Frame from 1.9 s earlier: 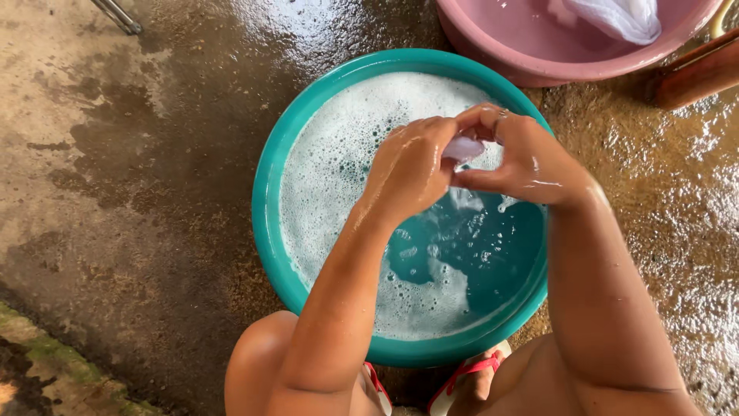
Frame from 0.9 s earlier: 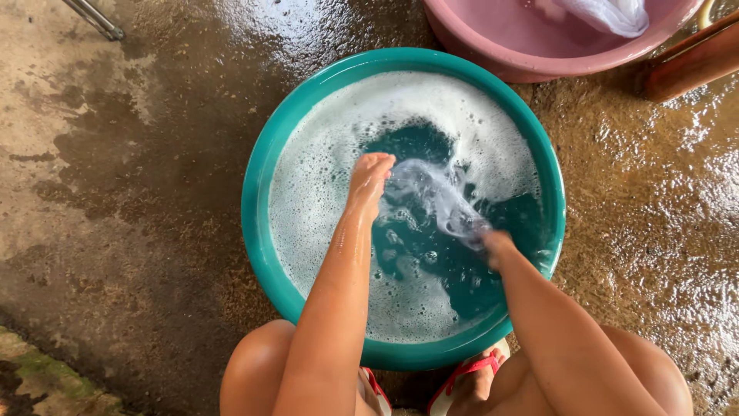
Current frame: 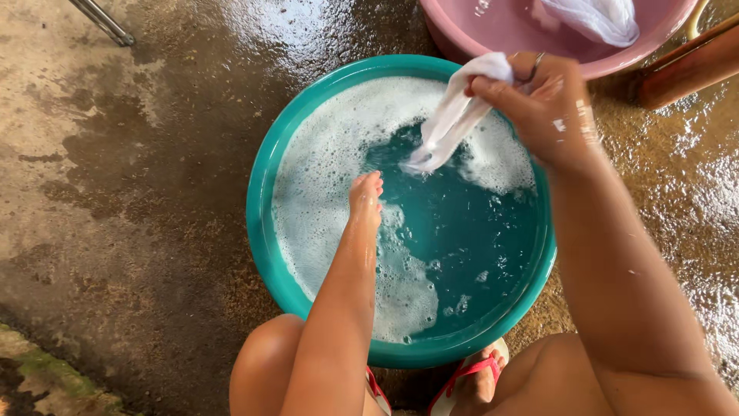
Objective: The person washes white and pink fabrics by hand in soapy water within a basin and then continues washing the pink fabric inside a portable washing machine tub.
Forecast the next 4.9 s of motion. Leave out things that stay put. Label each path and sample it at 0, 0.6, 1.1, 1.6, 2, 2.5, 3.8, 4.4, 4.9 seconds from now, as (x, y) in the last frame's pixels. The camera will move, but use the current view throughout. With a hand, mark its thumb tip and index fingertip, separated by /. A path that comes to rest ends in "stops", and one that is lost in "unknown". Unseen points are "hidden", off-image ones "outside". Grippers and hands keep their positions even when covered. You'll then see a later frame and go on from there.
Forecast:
small white cloth: (455, 113) (444, 184) (483, 130) (430, 73) (448, 173) (454, 189) (431, 198) (441, 202) (434, 203)
left hand: (378, 173)/(374, 174) (383, 179)/(382, 181) (388, 178)/(386, 179) (390, 180)/(388, 181) (394, 184)/(394, 186) (438, 186)/(412, 195) (425, 187)/(407, 191) (429, 177)/(436, 194) (413, 186)/(386, 178)
right hand: (479, 84)/(473, 78) (467, 237)/(473, 239) (475, 84)/(489, 95) (446, 72)/(476, 67) (471, 209)/(482, 198) (426, 233)/(441, 215) (459, 211)/(467, 208) (460, 163)/(461, 166) (475, 215)/(484, 217)

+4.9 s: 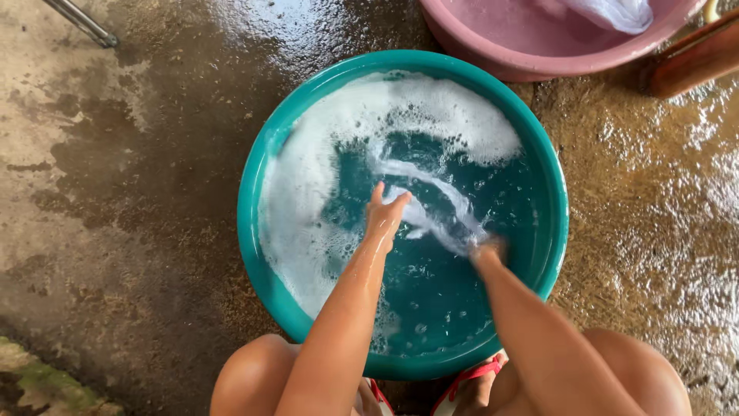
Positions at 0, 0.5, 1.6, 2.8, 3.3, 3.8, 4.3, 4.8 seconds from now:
small white cloth: (433, 208) (439, 194) (457, 184) (415, 184) (426, 210) (420, 205) (426, 217) (432, 206)
left hand: (409, 194)/(381, 184) (429, 182)/(440, 194) (455, 191)/(456, 177) (388, 178)/(383, 153) (403, 198)/(395, 201) (427, 190)/(434, 190) (401, 205)/(392, 207) (434, 190)/(448, 197)
right hand: (476, 219)/(486, 220) (422, 188)/(425, 202) (447, 187)/(448, 180) (471, 180)/(469, 166) (477, 222)/(471, 218) (418, 195)/(427, 207) (456, 222)/(464, 228) (424, 209)/(421, 206)

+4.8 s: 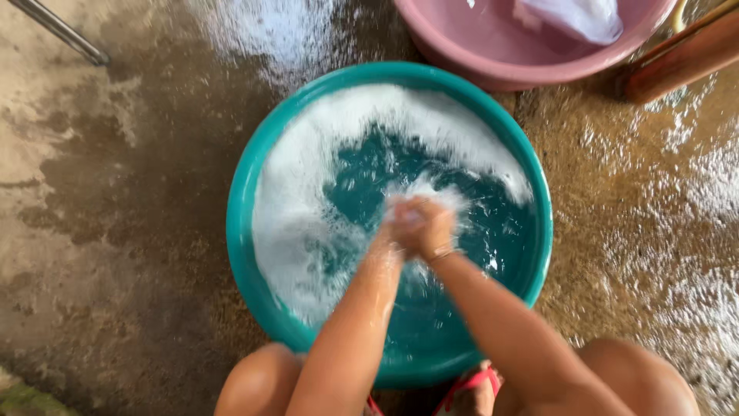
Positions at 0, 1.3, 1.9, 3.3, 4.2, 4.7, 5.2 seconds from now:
small white cloth: (413, 210) (388, 237) (403, 237) (418, 204) (416, 202) (416, 208) (427, 215)
left hand: (416, 195)/(429, 201) (365, 218)/(380, 219) (376, 217)/(376, 217) (408, 198)/(382, 181) (415, 181)/(424, 189) (411, 229)/(401, 201) (433, 232)/(423, 187)
right hand: (405, 213)/(402, 210) (403, 227)/(406, 221) (412, 252)/(408, 248) (448, 205)/(462, 206) (421, 196)/(420, 210) (442, 213)/(460, 211) (412, 185)/(422, 192)

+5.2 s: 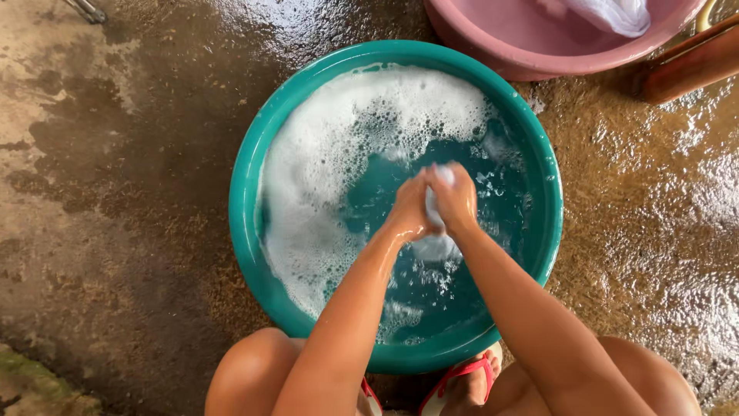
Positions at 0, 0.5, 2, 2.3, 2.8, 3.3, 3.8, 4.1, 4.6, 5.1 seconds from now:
small white cloth: (436, 202) (453, 166) (476, 124) (525, 3) stops
left hand: (448, 219)/(440, 172) (453, 174)/(434, 161) (437, 155)/(406, 133) (440, 170)/(408, 138) (414, 192)/(388, 154) (402, 232)/(386, 173) (275, 249)/(168, 66) unknown
right hand: (430, 170)/(437, 177) (491, 122)/(487, 139) (496, 119)/(492, 129) (525, 64)/(512, 71) (431, 210)/(435, 182) (439, 232)/(438, 189) (460, 223)/(435, 81) unknown

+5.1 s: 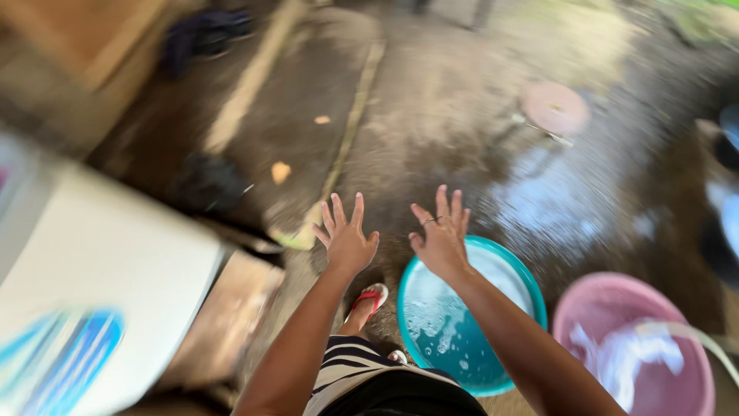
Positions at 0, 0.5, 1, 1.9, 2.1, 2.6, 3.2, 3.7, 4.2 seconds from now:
left hand: (378, 236)/(358, 194) (244, 322)/(197, 300) outside outside outside outside outside outside outside
right hand: (413, 236)/(414, 207) (269, 305)/(249, 277) (38, 386)/outside outside outside (47, 308)/(17, 309) outside (7, 252)/outside outside

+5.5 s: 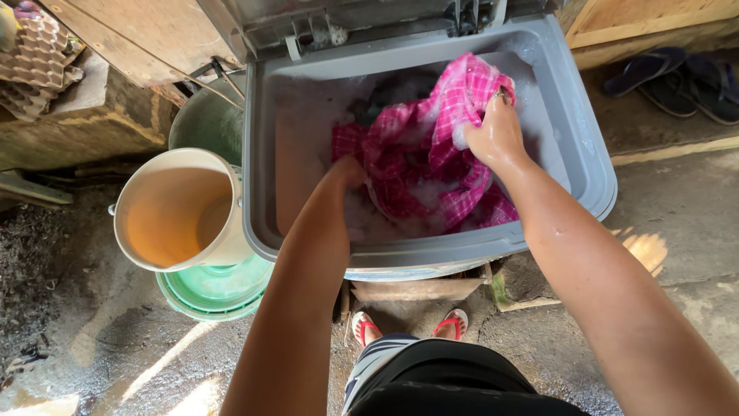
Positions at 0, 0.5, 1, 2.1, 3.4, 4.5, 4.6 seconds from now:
pink plaid fabric: (439, 139) (444, 135) (438, 127) (473, 83) (407, 114) (407, 153) (407, 152)
left hand: (372, 169)/(367, 165) (379, 135)/(375, 127) (355, 125)/(313, 102) outside (366, 13)/(386, 3) (374, 102)/(376, 97) (372, 107)/(372, 104)
right hand: (465, 123)/(483, 103) (510, 99)/(487, 92) (532, 73)/(523, 67) (446, 123)/(433, 96) (430, 88)/(429, 70) (396, 136)/(403, 125) (403, 115)/(403, 117)

